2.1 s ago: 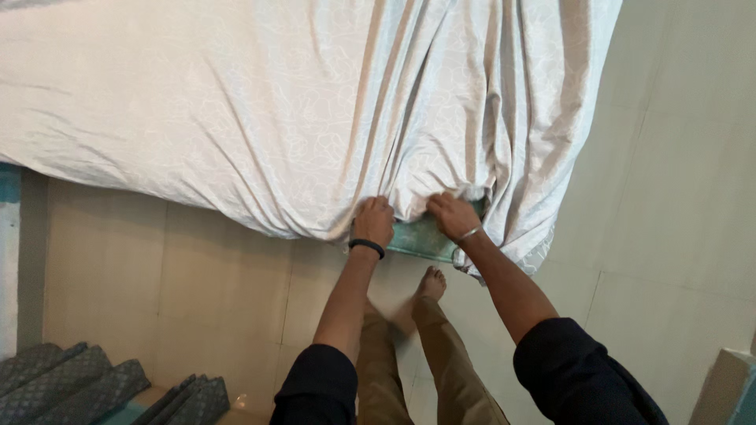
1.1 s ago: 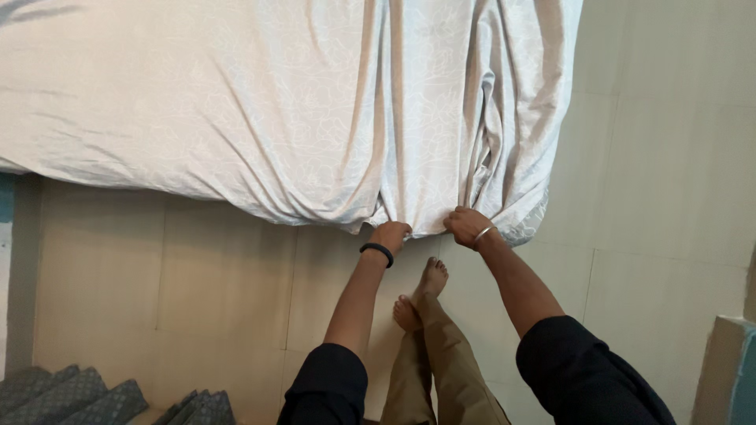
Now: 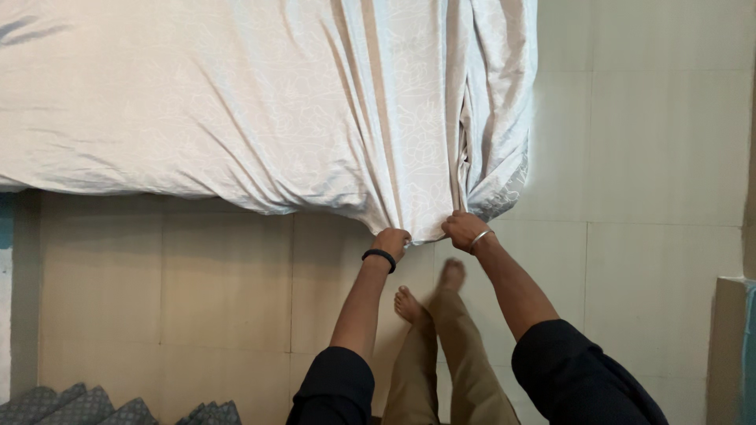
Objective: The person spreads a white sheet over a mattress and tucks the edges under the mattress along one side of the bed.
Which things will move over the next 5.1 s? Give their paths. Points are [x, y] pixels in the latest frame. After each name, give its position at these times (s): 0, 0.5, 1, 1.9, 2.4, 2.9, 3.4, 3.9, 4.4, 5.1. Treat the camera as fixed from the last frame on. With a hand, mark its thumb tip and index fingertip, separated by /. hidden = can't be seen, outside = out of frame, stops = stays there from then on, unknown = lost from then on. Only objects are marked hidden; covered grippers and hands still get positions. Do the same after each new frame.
white bed sheet: [278, 94] [285, 94] [234, 25] stops
left hand: [402, 244]/[407, 240] [405, 244]/[410, 241] [456, 238]/[450, 218] [509, 245]/[495, 220] [533, 234]/[529, 206] [542, 172]/[528, 147] [550, 144]/[535, 117] [602, 103]/[582, 80] [631, 85]/[609, 63] [627, 3]/outside
right hand: [453, 232]/[451, 233] [461, 234]/[456, 234] [464, 234]/[462, 218] [516, 243]/[512, 226] [545, 218]/[541, 205] [554, 165]/[553, 152] [566, 126]/[563, 114] [631, 82]/[624, 69] [656, 63]/[647, 50] outside

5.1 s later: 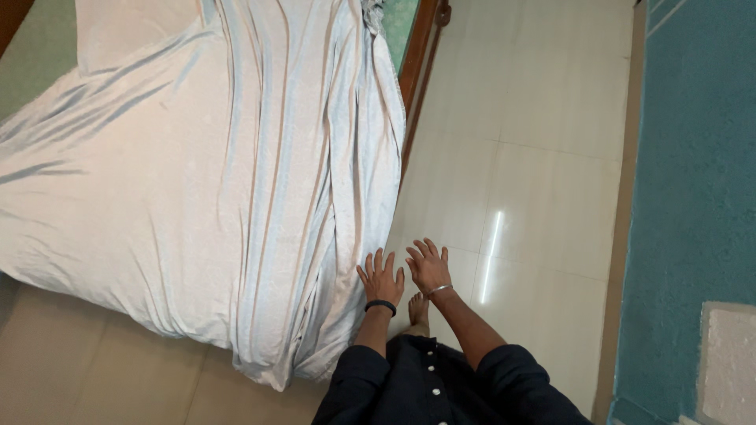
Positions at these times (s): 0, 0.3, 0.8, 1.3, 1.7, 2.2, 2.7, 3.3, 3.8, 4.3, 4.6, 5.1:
left hand: [400, 270]/[392, 254] [400, 260]/[392, 245] [413, 230]/[404, 216] [442, 198]/[432, 186] [453, 178]/[443, 166] [453, 143]/[442, 132] [447, 117]/[436, 109] [454, 83]/[443, 76] [473, 61]/[461, 56] [465, 43]/[453, 38] [456, 28]/[443, 25] [435, 21]/[422, 17]
right hand: [409, 260]/[409, 250] [407, 251]/[408, 241] [422, 222]/[421, 212] [450, 190]/[449, 181] [459, 174]/[458, 165] [463, 132]/[461, 124] [458, 103]/[456, 96] [465, 68]/[461, 62] [478, 49]/[473, 44] [472, 31]/[466, 27] [463, 12]/[458, 7] [441, 2]/outside

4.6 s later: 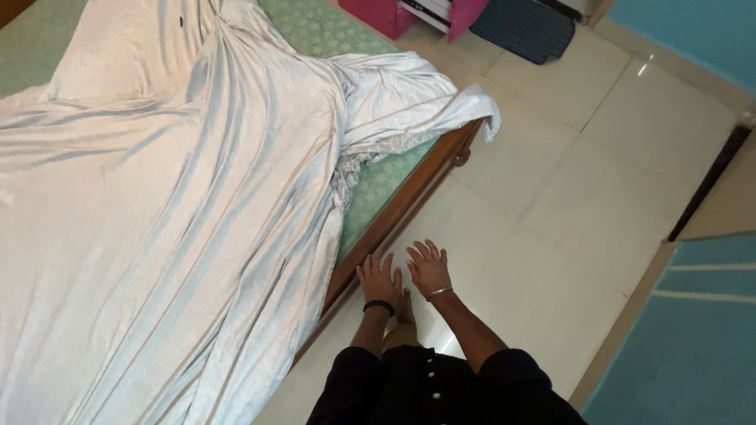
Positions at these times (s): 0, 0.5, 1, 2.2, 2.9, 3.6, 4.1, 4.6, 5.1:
white bed sheet: [177, 210] [177, 210] [177, 210] [177, 210] [273, 110] [295, 141] [317, 161] [337, 166] [336, 174]
left hand: [398, 269]/[390, 254] [383, 246]/[374, 231] [371, 224]/[361, 214] [362, 208]/[343, 201] [356, 220]/[345, 208] [382, 243]/[380, 235] [407, 263]/[407, 254] [425, 275]/[424, 267] [439, 261]/[424, 252]
right hand: [409, 262]/[409, 250] [393, 236]/[392, 224] [378, 211]/[375, 201] [375, 177]/[368, 169] [378, 168]/[372, 165] [419, 184]/[414, 186] [452, 193]/[446, 194] [475, 189]/[475, 193] [471, 192]/[467, 190]

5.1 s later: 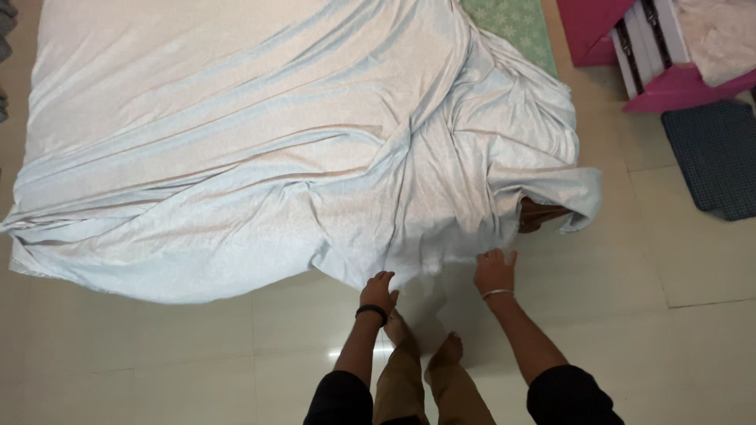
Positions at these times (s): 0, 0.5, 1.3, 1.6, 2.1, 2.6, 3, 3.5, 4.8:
left hand: [396, 293]/[392, 273] [420, 292]/[414, 268] [443, 305]/[432, 280] [453, 311]/[441, 286] [447, 306]/[436, 281] [440, 298]/[432, 272] [445, 295]/[437, 271] [464, 296]/[458, 271] [564, 298]/[563, 272]
right hand: [483, 264]/[482, 258] [443, 271]/[443, 258] [457, 294]/[459, 277] [461, 300]/[463, 284] [455, 295]/[458, 279] [450, 289]/[454, 272] [449, 291]/[453, 275] [469, 291]/[474, 275] [576, 294]/[581, 280]

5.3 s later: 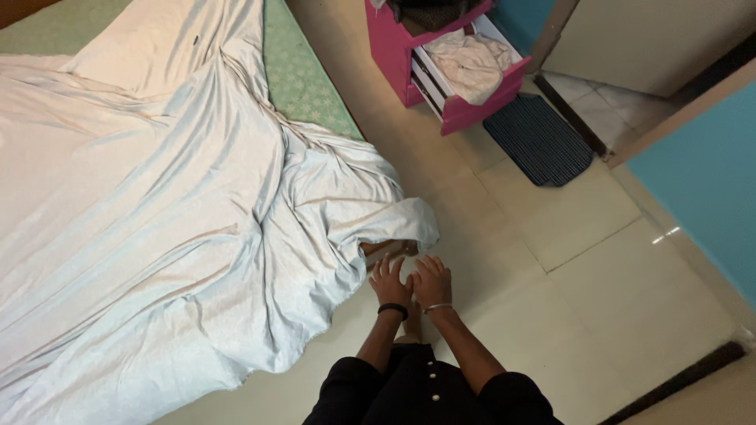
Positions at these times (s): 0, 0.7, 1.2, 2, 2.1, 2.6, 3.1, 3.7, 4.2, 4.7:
left hand: [412, 277]/[403, 258] [410, 243]/[400, 226] [432, 206]/[421, 193] [434, 176]/[420, 164] [431, 167]/[417, 157] [411, 148]/[396, 138] [398, 125]/[380, 118] [394, 94]/[377, 89] [374, 80]/[357, 74] [350, 66]/[334, 61]
right hand: [415, 272]/[418, 260] [412, 235]/[411, 223] [434, 202]/[430, 190] [435, 165]/[432, 155] [432, 160]/[429, 150] [410, 137]/[406, 128] [396, 115]/[389, 107] [392, 86]/[384, 79] [370, 68]/[363, 62] [346, 55]/[340, 50]

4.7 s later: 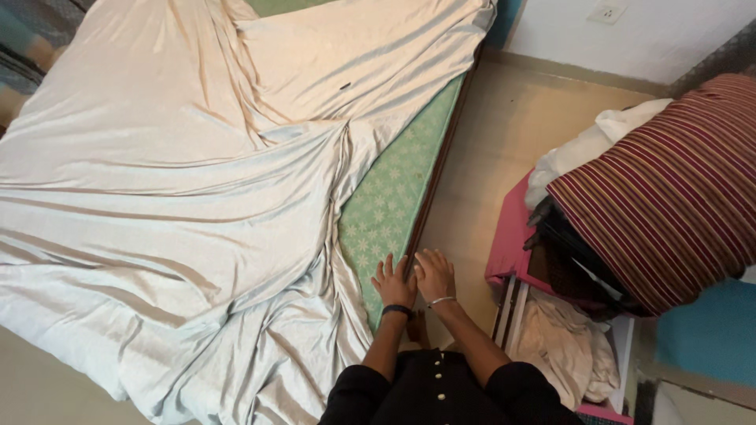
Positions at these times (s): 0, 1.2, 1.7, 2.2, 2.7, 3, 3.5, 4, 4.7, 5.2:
left hand: [414, 277]/[405, 257] [433, 213]/[421, 196] [438, 184]/[428, 167] [436, 148]/[428, 132] [439, 130]/[430, 114] [446, 107]/[437, 92] [465, 93]/[456, 78] [476, 76]/[466, 62] [469, 47]/[458, 37] [469, 47]/[457, 38]
right hand: [418, 267]/[420, 253] [438, 196]/[437, 185] [446, 170]/[447, 160] [445, 135]/[447, 126] [447, 113]/[447, 104] [455, 90]/[454, 83] [474, 78]/[474, 69] [485, 59]/[486, 52] [478, 35]/[478, 30] [479, 31]/[477, 24]

